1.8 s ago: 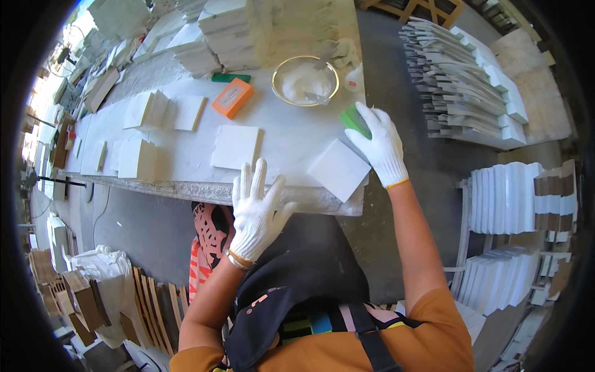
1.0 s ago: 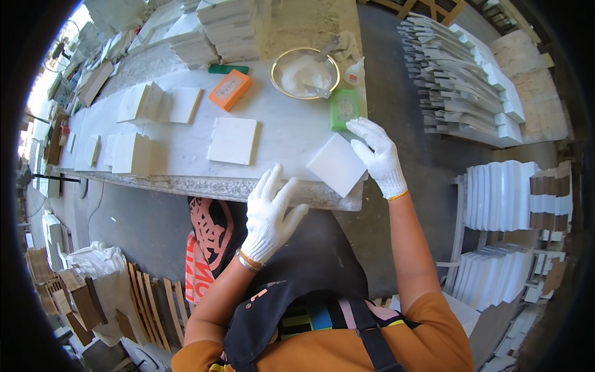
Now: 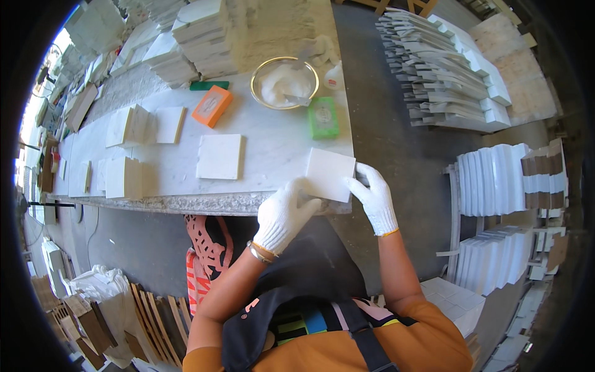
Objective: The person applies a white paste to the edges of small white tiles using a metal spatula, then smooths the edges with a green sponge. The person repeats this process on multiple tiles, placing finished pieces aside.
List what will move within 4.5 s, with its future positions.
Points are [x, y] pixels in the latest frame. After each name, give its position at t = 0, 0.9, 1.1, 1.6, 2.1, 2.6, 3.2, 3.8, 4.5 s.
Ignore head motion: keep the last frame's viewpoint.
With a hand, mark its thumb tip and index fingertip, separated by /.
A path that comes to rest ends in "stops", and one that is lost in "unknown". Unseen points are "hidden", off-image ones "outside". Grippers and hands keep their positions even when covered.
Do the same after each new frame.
white square marble tile: [329, 175] [335, 180] [331, 185] [283, 211] [265, 216] [265, 216] [263, 152] [269, 123] [272, 125]
left hand: [317, 202]/[305, 183] [320, 206]/[311, 191] [313, 200]/[300, 178] [272, 204]/[280, 192] [258, 211]/[263, 197] [257, 209]/[263, 196] [256, 147]/[259, 140] [257, 119]/[260, 115] [260, 123]/[262, 118]
right hand: [347, 182]/[354, 166] [350, 197]/[354, 180] [352, 201]/[353, 188] [304, 203]/[314, 174] [303, 165]/[302, 148] [301, 168]/[299, 151] [311, 107]/[320, 95] [319, 95]/[316, 92] [319, 92]/[312, 91]

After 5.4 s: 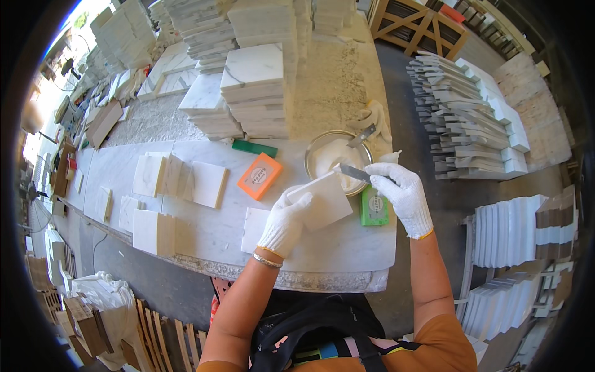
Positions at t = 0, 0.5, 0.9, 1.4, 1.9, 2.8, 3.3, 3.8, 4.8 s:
small white glue bottle: [389, 159] [389, 159] [389, 159] [389, 159] [389, 159] [389, 159] [392, 157] [377, 172] [366, 177]
right hand: [374, 181]/[369, 171] [375, 178]/[371, 168] [367, 175]/[364, 169] [372, 178]/[366, 170] [376, 178]/[372, 169] [375, 175]/[376, 171] [385, 164]/[392, 152] [372, 184]/[373, 164] [368, 188]/[364, 173]

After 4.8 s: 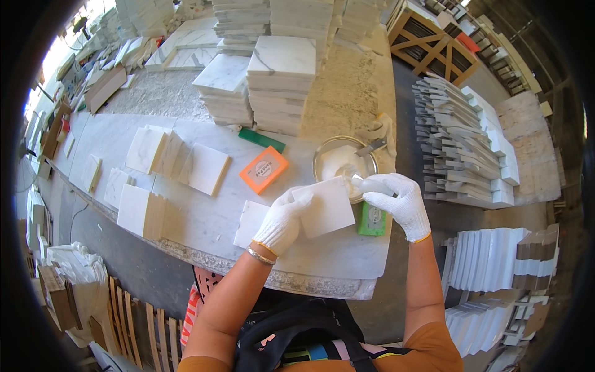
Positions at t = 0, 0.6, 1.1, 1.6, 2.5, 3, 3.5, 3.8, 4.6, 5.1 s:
flat metal spatula blade: [360, 182] [360, 182] [360, 182] [360, 182] [359, 178] [362, 179] [363, 180] [367, 177] [382, 182] [377, 187]
small white glue bottle: [373, 187] [386, 181] [392, 169] stops
right hand: [369, 198]/[368, 183] [381, 192]/[382, 175] [385, 174]/[388, 166] [396, 187]/[402, 173] [371, 183]/[367, 176] [375, 188]/[371, 180] [374, 191]/[370, 181] [377, 187]/[376, 177] [385, 186]/[382, 180] [391, 173]/[397, 165]

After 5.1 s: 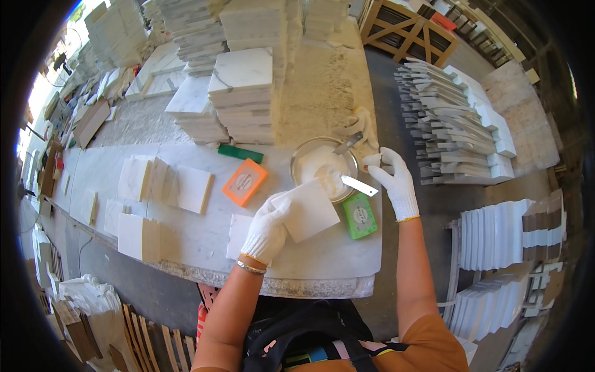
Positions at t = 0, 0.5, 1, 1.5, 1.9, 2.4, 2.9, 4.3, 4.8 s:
white square marble tile: [307, 210] [308, 210] [309, 210] [309, 209] [309, 209] [309, 209] hidden [286, 175] [284, 178]
flat metal spatula blade: [360, 186] [360, 186] [360, 186] [360, 186] [360, 186] [360, 186] [360, 186] [364, 184] [370, 167]
small white glue bottle: [373, 162] [371, 175] [354, 183] [353, 182] [353, 182] [353, 182] [389, 160] [374, 163] [374, 163]
right hand: [375, 166]/[382, 157] [363, 187]/[364, 165] [350, 196]/[350, 180] [349, 196]/[348, 179] [350, 196]/[348, 178] [350, 195]/[348, 179] [385, 166]/[388, 153] [350, 182]/[347, 180] [341, 170]/[339, 162]

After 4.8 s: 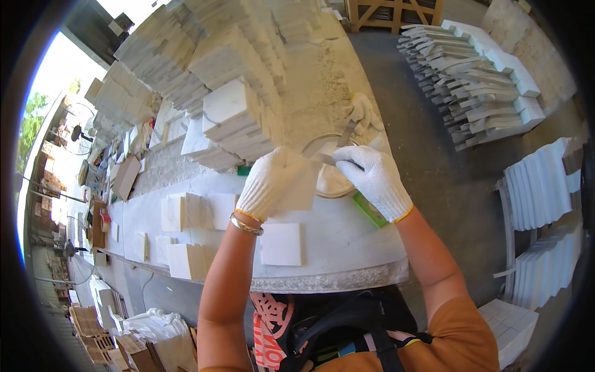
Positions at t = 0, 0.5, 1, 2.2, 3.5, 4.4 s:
white square marble tile: [293, 183] [297, 217] [307, 270] [386, 231] stops
green sanding sponge: [371, 208] [371, 208] [350, 217] [315, 231] stops
flat metal spatula blade: [327, 158] [391, 191] [348, 227] [410, 230] [395, 242] [402, 237]
left hand: [309, 161]/[294, 168] [301, 204]/[301, 200] [303, 257]/[305, 248] [389, 254]/[383, 218] stops
right hand: [343, 163]/[339, 155] [406, 198]/[406, 186] [363, 223]/[363, 218] [420, 237]/[417, 225] [406, 251]/[402, 237] [415, 242]/[410, 230]

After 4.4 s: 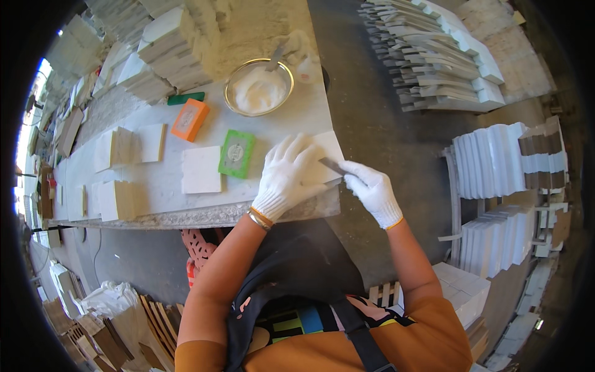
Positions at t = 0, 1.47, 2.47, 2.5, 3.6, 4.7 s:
green sanding sponge: [236, 153] [236, 153] [373, 208] [380, 207] [353, 168] [354, 171]
flat metal spatula blade: [333, 166] [290, 105] [277, 104] stops
left hand: [322, 185]/[314, 146] [307, 180]/[297, 168] [349, 209]/[354, 202] [351, 212]/[351, 202] [325, 186]/[327, 152] [325, 187]/[328, 151]
right hand: [349, 177]/[343, 163] [310, 113]/[304, 100] [397, 218]/[376, 174] [402, 215]/[381, 173] [347, 161]/[355, 138] [346, 169]/[356, 143]

